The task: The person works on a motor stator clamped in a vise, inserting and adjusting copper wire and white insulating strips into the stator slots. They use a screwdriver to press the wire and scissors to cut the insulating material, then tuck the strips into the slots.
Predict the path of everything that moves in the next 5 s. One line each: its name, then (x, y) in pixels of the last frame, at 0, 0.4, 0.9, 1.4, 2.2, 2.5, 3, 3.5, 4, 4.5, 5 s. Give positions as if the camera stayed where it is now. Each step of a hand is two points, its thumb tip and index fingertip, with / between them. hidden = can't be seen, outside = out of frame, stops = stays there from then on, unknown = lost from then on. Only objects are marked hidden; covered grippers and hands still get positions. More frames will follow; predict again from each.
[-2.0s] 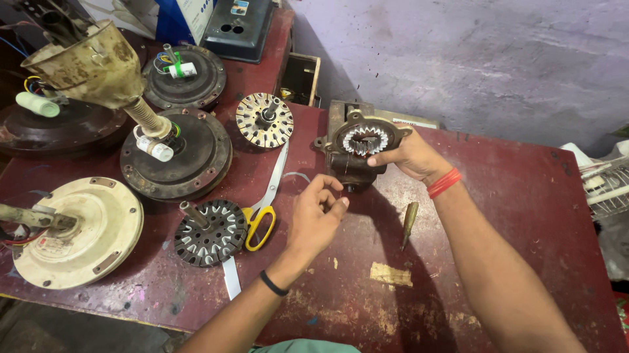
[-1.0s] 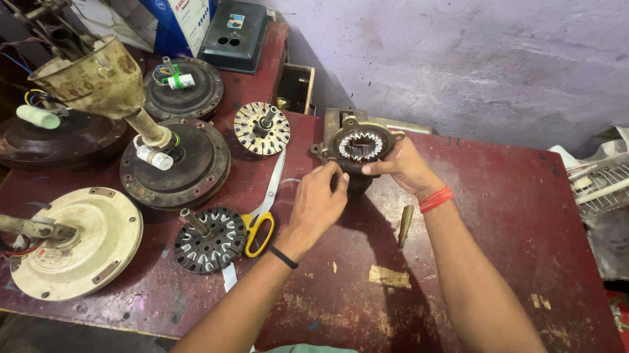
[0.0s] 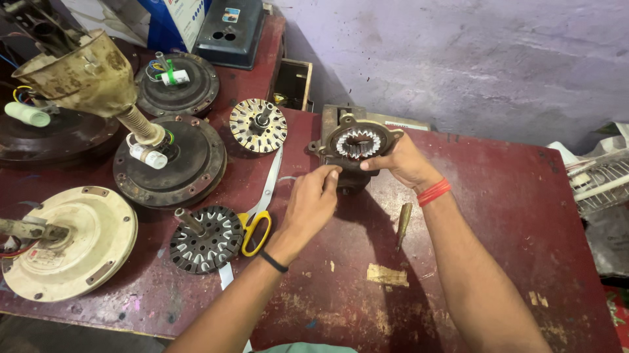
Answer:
thin copper wire: (340, 167) (338, 175) (345, 176) (357, 165) (365, 163) (365, 162) (336, 183) (333, 184) (352, 167) (347, 170) (345, 177)
left hand: (335, 173)/(338, 170) (331, 185)/(333, 181) (340, 184)/(351, 179) (341, 114)/(343, 124) (362, 140)/(367, 141) (363, 139)/(362, 137) (364, 142)/(354, 138) (362, 145)/(352, 140) (355, 132)/(359, 132) (360, 140)/(352, 140) (342, 159)/(356, 145)
right hand: (363, 168)/(358, 128) (366, 171)/(363, 130) (351, 166)/(354, 166) (361, 162)/(371, 165) (363, 164)/(370, 157) (364, 164)/(370, 156) (367, 159)/(385, 165) (362, 162)/(374, 168) (354, 166)/(354, 168) (345, 173)/(346, 173) (345, 181)/(344, 179)

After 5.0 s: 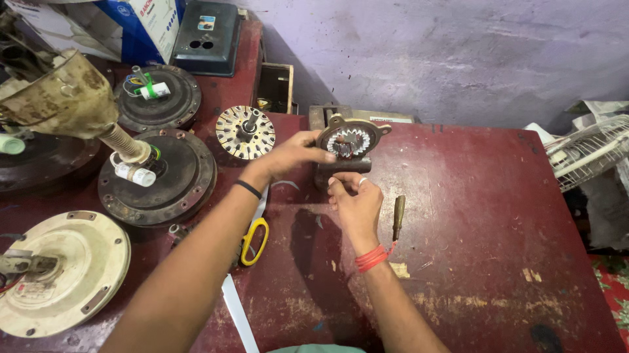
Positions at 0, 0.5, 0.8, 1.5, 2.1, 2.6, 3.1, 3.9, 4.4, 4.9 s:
thin copper wire: (332, 176) (328, 186) (322, 193) (348, 156) hidden hidden hidden hidden hidden hidden
left hand: (328, 158)/(340, 143) (345, 162)/(337, 143) (340, 158)/(338, 139) (339, 148)/(339, 140) (338, 155)/(339, 142) stops
right hand: (333, 180)/(332, 178) (330, 188)/(329, 188) (325, 195)/(324, 194) (351, 159)/(356, 157) (349, 158)/(353, 131) (350, 155)/(344, 128) (349, 157)/(344, 134) (350, 161)/(344, 129) (351, 156)/(343, 130) (351, 156)/(344, 134)

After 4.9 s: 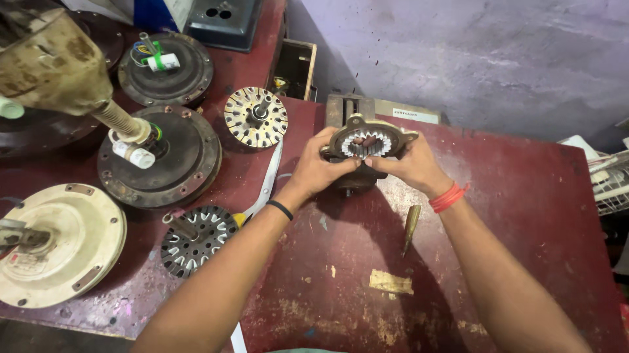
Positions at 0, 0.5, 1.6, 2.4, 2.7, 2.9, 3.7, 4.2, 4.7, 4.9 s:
long white insulating strip: (238, 337) (238, 337) (238, 337) (238, 337) (238, 337) (238, 337) (218, 335) (211, 298) (236, 283) (234, 281)
left hand: (357, 163)/(357, 147) (357, 163)/(355, 137) (351, 168)/(349, 134) (219, 251)/(226, 242) (227, 245)/(233, 236) (198, 244)/(214, 236) (237, 293)/(212, 297) (262, 337)/(248, 305) (265, 344)/(253, 295) (259, 321)/(233, 274)
right hand: (368, 162)/(363, 136) (366, 163)/(363, 132) (372, 168)/(372, 131) outside outside outside outside (266, 285)/(263, 274) (269, 276)/(264, 265) (261, 291)/(245, 267)

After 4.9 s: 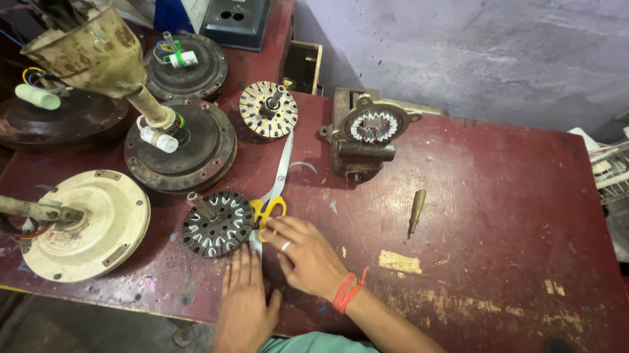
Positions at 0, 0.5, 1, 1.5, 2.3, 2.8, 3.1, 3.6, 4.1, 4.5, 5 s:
yellow-handled scissors: (276, 189) (315, 202) (315, 221) (327, 235) (338, 218) (365, 202) (354, 221) (342, 221) (340, 224) (338, 227) (337, 231)
long white insulating strip: (257, 247) (284, 236) (292, 243) (307, 237) (307, 195) (270, 188) (297, 179) (279, 193) (281, 197) (283, 199) (262, 251)
left hand: (279, 287)/(254, 245) (282, 252)/(285, 229) (289, 254)/(288, 234) (320, 209)/(321, 183) (289, 158)/(289, 156) (295, 144)/(301, 142) (311, 155)/(316, 158) (311, 171)/(314, 177) (312, 177)/(312, 182) (313, 182)/(313, 184) (317, 191)/(315, 195)
right hand: (283, 254)/(267, 232) (305, 228)/(321, 225) (316, 257)/(330, 218) (355, 264)/(353, 226) (341, 288)/(328, 221) (364, 263)/(357, 211) (354, 288)/(358, 223) (342, 285)/(346, 226) (337, 286)/(337, 232) (336, 286)/(333, 238) (333, 285)/(328, 245)

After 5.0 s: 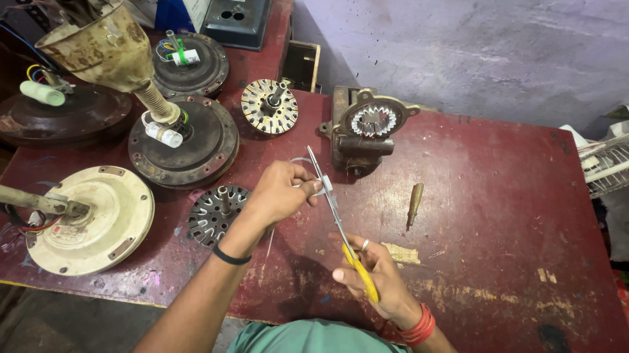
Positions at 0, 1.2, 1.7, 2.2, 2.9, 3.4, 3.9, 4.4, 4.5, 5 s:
yellow-handled scissors: (338, 222) (479, 194) (465, 209) stops
long white insulating strip: (274, 230) (260, 242) stops
small white insulation piece: (327, 183) (306, 180) (328, 182) (358, 186) (363, 168) (369, 143) (366, 149) (363, 165) stops
left hand: (318, 185)/(316, 190) (308, 189)/(304, 169) (314, 186)/(310, 184) (351, 188)/(356, 181) (355, 164)/(356, 153) (358, 143)/(361, 134) (360, 150)/(360, 145) (361, 165)/(359, 160) (361, 169)/(360, 163) (349, 172)/(360, 166)
right hand: (335, 274)/(329, 238) (456, 220)/(488, 197) (451, 219)/(472, 206) (366, 187)/(355, 186) (367, 173)/(367, 160) (373, 146)/(371, 136) (370, 151)/(372, 142) (368, 167)/(370, 158) (369, 169)/(368, 162) (367, 176)/(368, 160)

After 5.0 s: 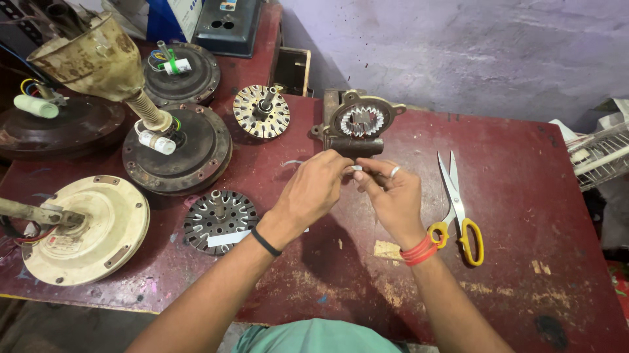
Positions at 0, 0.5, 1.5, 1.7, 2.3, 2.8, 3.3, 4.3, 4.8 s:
small white insulation piece: (357, 168) (351, 170) (356, 142) (352, 143) (350, 136) stops
left hand: (340, 172)/(351, 165) (342, 170)/(345, 167) (342, 131)/(346, 106) (346, 121)/(350, 103) (343, 118)/(354, 116) stops
right hand: (358, 175)/(358, 160) (356, 169)/(353, 166) (357, 148)/(360, 149) (353, 149)/(356, 150) (351, 139)/(355, 140) (354, 138)/(358, 140) (356, 137)/(359, 141) (372, 144)/(382, 141) (354, 142)/(370, 105)

